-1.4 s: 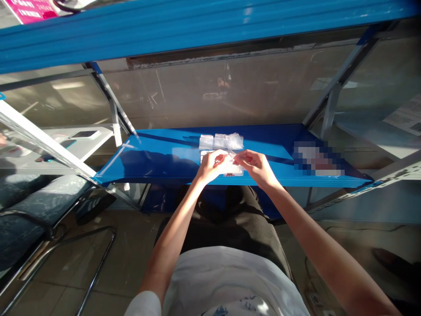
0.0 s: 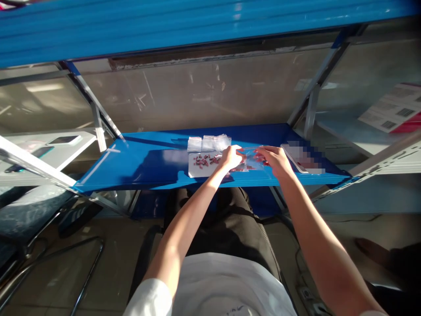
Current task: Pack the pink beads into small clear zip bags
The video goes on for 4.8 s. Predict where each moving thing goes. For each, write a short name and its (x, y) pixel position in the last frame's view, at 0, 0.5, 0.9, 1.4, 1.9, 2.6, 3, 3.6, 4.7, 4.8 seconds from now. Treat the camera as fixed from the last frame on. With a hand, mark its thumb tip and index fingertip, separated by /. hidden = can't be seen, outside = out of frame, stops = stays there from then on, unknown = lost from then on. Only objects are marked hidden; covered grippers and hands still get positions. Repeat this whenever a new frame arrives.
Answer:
small clear zip bag: hidden hidden hidden (223, 143) (222, 142) (218, 165) (216, 164) (212, 165) (197, 170) (197, 170)
left hand: (243, 159)/(244, 152) (246, 158)/(246, 157) (243, 167)/(242, 173) (217, 150)/(219, 149) (219, 144)/(218, 147) (213, 172)/(215, 160) (210, 169)/(211, 163) (202, 168)/(200, 159) (206, 171)/(205, 164) (206, 171)/(204, 164)
right hand: (254, 149)/(254, 152) (254, 164)/(251, 157) (252, 165)/(247, 163) (235, 143)/(236, 141) (229, 144)/(230, 143) (225, 163)/(226, 157) (223, 162)/(229, 163) (220, 163)/(223, 166) (221, 162)/(220, 163) (222, 162)/(220, 163)

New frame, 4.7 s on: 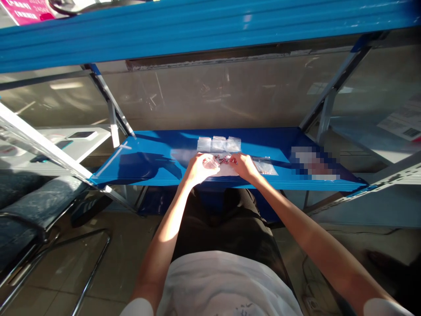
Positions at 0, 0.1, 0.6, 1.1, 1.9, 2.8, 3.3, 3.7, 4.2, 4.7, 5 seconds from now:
right hand: (231, 162)/(230, 163) (232, 163)/(230, 163) (231, 162)/(230, 163) (220, 163)/(221, 166) (232, 162)/(229, 164) (226, 156)/(224, 159) (228, 162)/(227, 163) (230, 160)/(228, 162) (220, 164)/(220, 166) (227, 161)/(226, 161) (227, 162)/(225, 163)

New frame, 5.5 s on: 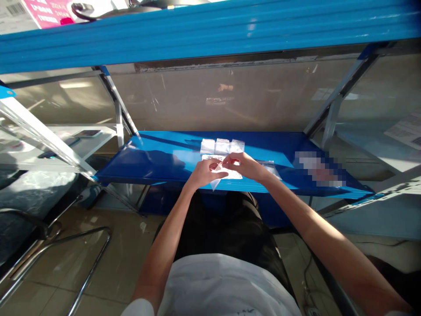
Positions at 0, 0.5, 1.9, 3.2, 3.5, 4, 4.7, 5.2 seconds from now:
small clear zip bag: (216, 176) (215, 175) (215, 176) (230, 169) (233, 169) (232, 171) (233, 175) (234, 175)
left hand: (229, 175)/(223, 165) (222, 172)/(221, 168) (227, 176)/(226, 166) (223, 162)/(221, 166) (228, 162)/(226, 165) (229, 164)/(230, 166) (229, 168)/(232, 167) (228, 170)/(231, 171)
right hand: (223, 165)/(223, 166) (234, 160)/(231, 161) (223, 163)/(223, 167) (234, 164)/(238, 165) (239, 159)/(244, 164) (236, 163)/(239, 167) (232, 169)/(234, 172) (232, 169)/(236, 173)

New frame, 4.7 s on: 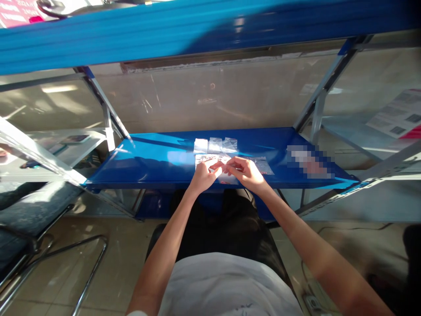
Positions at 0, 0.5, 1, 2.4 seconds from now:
small clear zip bag: (226, 173) (226, 173) (233, 163) (264, 165)
left hand: (221, 167)/(224, 166) (221, 168)/(223, 170) (227, 173)/(229, 170) (258, 175)/(260, 173)
right hand: (224, 168)/(226, 171) (224, 168)/(228, 172) (235, 168)/(236, 160) (270, 169)/(266, 166)

